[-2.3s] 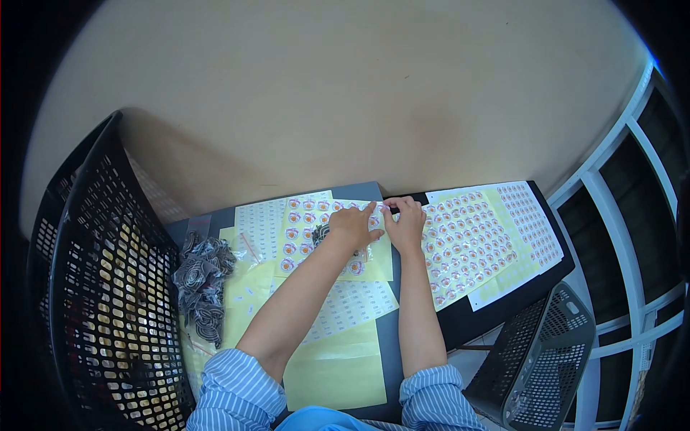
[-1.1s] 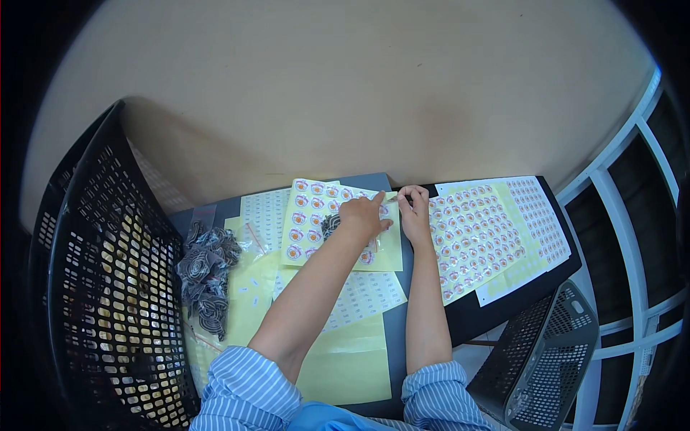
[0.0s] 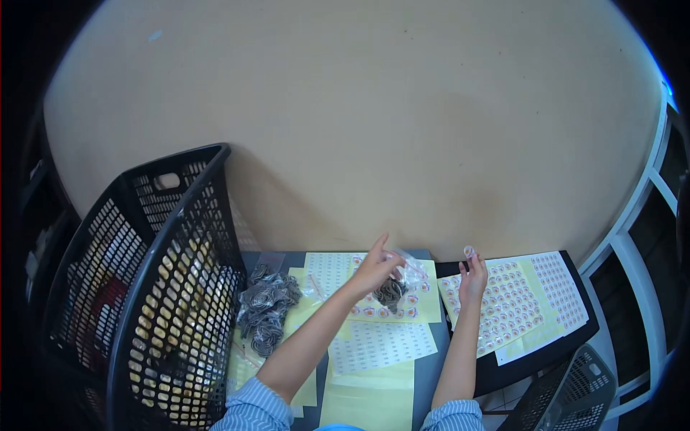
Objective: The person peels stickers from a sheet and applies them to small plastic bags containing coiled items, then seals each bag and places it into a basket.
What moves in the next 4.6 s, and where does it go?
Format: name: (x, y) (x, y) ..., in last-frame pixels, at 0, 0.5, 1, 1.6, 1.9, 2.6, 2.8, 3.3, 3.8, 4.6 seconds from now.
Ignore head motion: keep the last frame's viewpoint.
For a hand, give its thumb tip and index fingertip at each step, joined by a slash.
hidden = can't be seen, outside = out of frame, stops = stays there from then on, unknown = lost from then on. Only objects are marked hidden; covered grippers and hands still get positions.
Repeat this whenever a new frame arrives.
clear zip bag of dark coiled items: (392, 287) (331, 317) (322, 348) (332, 356) (329, 354) (327, 356) (324, 358) (327, 360) stops
round pink and white sticker: (469, 251) (393, 221) (368, 325) (338, 356) (333, 354) (332, 356) (329, 356) (334, 361) stops
left hand: (403, 257)/(386, 235) (304, 284)/(310, 274) (313, 355)/(316, 342) (318, 356)/(329, 348) (316, 357)/(324, 346) (321, 361)/(325, 349) (327, 362)/(326, 350) (332, 365)/(328, 351) stops
right hand: (477, 254)/(475, 251) (341, 295)/(386, 230) (359, 346)/(375, 325) (342, 358)/(345, 354) (339, 359)/(341, 354) (336, 359)/(341, 356) (332, 360)/(339, 356) (339, 361)/(350, 349) stops

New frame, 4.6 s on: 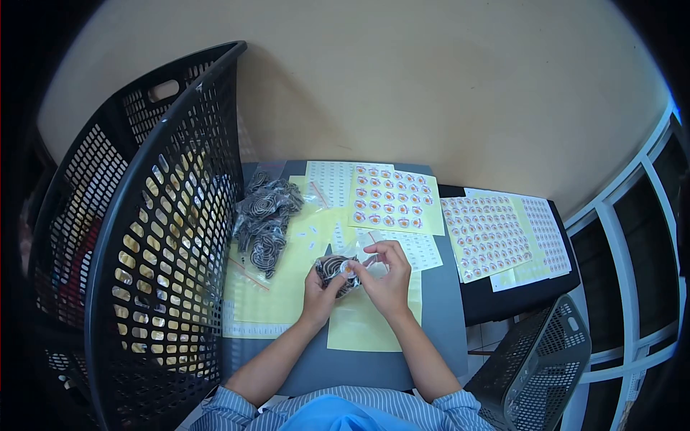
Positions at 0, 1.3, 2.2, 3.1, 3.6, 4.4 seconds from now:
clear zip bag of dark coiled items: (341, 269) (344, 288) (288, 274) (299, 278) (307, 282) (341, 274)
round pink and white sticker: (347, 269) (340, 295) hidden hidden hidden (345, 273)
yellow backing sheet of small white labels: (410, 248) (410, 248) (410, 248) (388, 247) stops
left hand: (345, 274)/(340, 260) (337, 272)/(337, 268) (291, 249)/(298, 251) (305, 249)/(309, 253) (308, 248)/(317, 254) (321, 254)/(335, 248)
right hand: (354, 263)/(368, 252) (346, 278)/(342, 267) (361, 261)/(369, 240) (354, 255)/(362, 240) (353, 255)/(357, 249) (338, 254)/(341, 250)

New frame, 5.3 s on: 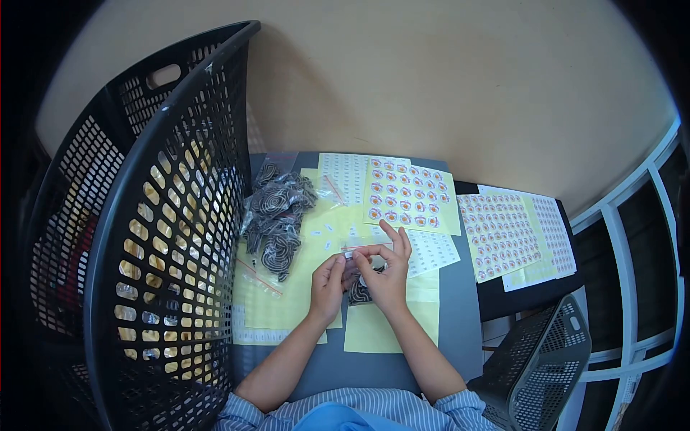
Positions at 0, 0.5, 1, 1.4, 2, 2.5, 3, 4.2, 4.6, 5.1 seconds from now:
clear zip bag of dark coiled items: (359, 282) (356, 284) (357, 284) (367, 276) (375, 285) (382, 296) (411, 303) hidden hidden hidden
clear zip bag of dark coiled items: (276, 254) (276, 254) (276, 254) (276, 254) (276, 254) (276, 254) (276, 254) (316, 262) (337, 278) (375, 297)
round pink and white sticker: hidden hidden (362, 287) (371, 279) (375, 287) (381, 296) (414, 302) hidden hidden hidden
left hand: (339, 257)/(357, 253) (342, 261)/(355, 258) (343, 263)/(351, 261) (356, 268)/(355, 246) (374, 286)/(363, 255) (386, 305)/(381, 270) (384, 307)/(385, 273) (290, 240)/(302, 221) (318, 258)/(346, 251) (372, 299)/(383, 274)
right hand: (356, 258)/(360, 254) (357, 260)/(362, 260) (364, 264)/(362, 250) (377, 250)/(375, 239) (388, 254)/(392, 228) (407, 270)/(413, 247) (450, 294)/(457, 275) (564, 340)/(574, 340) (376, 309)/(371, 298) (399, 273)/(402, 271)

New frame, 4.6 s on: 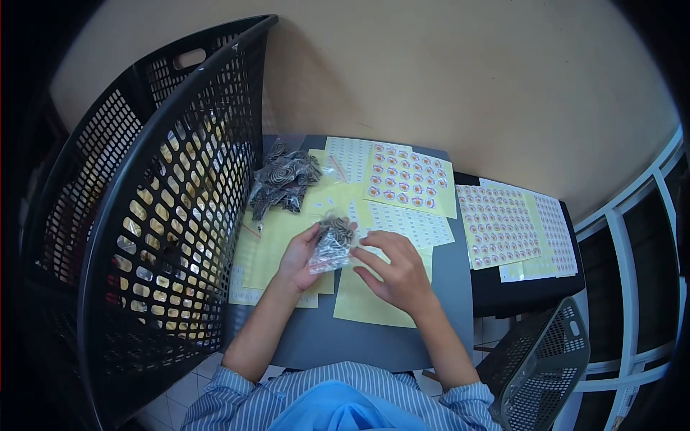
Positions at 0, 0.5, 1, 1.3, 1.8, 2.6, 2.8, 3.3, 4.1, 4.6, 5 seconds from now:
clear zip bag of dark coiled items: (332, 242) (364, 255) (367, 256) (359, 261) (361, 264) (366, 260) (371, 256) (399, 209) (392, 181) stops
left hand: (316, 222)/(342, 218) (360, 254)/(374, 237) (361, 251)/(362, 235) (355, 245)/(355, 242) (357, 254)/(357, 252) (346, 248)/(353, 248) (352, 237)/(360, 242) (426, 186)/(421, 173) (442, 207)/(436, 175) stops
right hand: (365, 269)/(359, 254) (388, 235)/(391, 234) (379, 243)/(380, 240) (373, 247)/(371, 245) (369, 253)/(369, 247) (385, 260)/(376, 250) (392, 258)/(380, 249) (452, 187)/(451, 179) (450, 181)/(450, 181) (453, 185)/(451, 187) (456, 191)/(455, 191)

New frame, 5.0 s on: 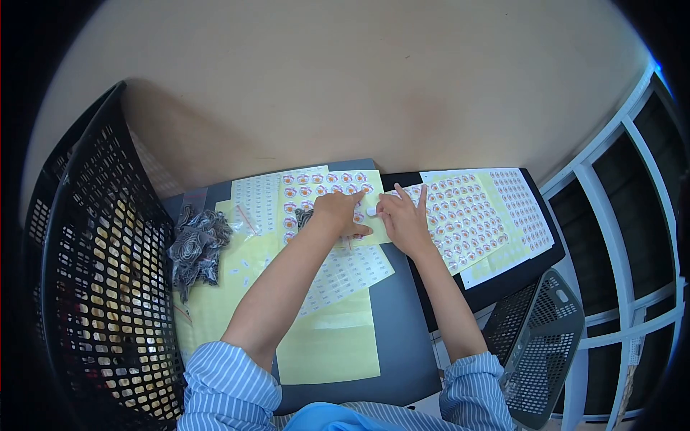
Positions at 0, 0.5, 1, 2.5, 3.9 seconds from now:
clear zip bag of dark coiled items: (306, 220) (310, 222) (322, 271) (288, 301) (286, 308)
round pink and white sticker: (372, 210) (421, 216) hidden (288, 314) (290, 314)
left hand: (370, 238)/(361, 195) (380, 225)/(348, 183) (291, 241)/(282, 221) (277, 297)/(287, 288) (294, 320)/(286, 292)
right hand: (386, 212)/(385, 212) (418, 233)/(417, 220) (350, 276)/(401, 235) (303, 307)/(307, 308) (299, 307)/(311, 281)

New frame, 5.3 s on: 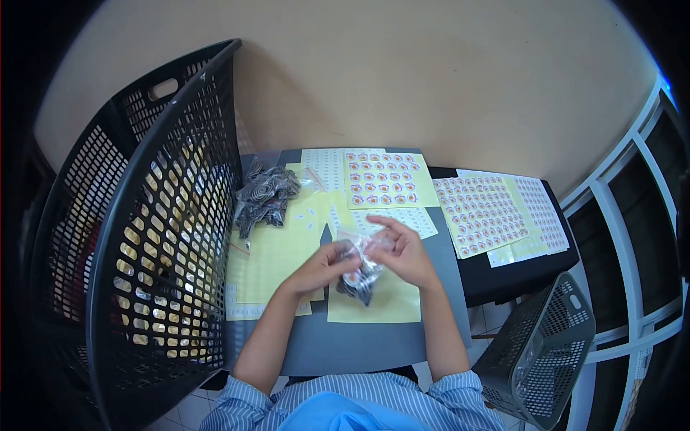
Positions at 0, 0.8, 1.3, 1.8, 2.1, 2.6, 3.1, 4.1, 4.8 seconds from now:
clear zip bag of dark coiled items: (358, 269) (316, 241) (318, 242) (340, 243) (342, 248) (332, 249) (333, 250) (579, 317) hidden
clear zip bag of dark coiled items: (261, 190) (261, 190) (261, 190) (261, 190) (261, 190) (261, 190) (261, 190) (261, 190) (286, 193)
round pink and white sticker: (353, 276) hidden hidden (338, 245) (342, 247) (339, 249) hidden hidden hidden
left hand: (358, 262)/(363, 258) (310, 224)/(318, 233) (310, 224)/(320, 232) (328, 228)/(334, 217) (319, 224)/(332, 213) (318, 228)/(331, 216) (321, 226)/(333, 218) (274, 210)/(267, 192) (273, 186)/(277, 176)
right hand: (368, 258)/(365, 224) (360, 244)/(368, 225) (361, 244)/(364, 229) (371, 231)/(374, 228) (342, 228)/(343, 223) (332, 225)/(334, 223) (331, 226)/(337, 225) (584, 329)/(590, 324) (550, 321)/(560, 320)

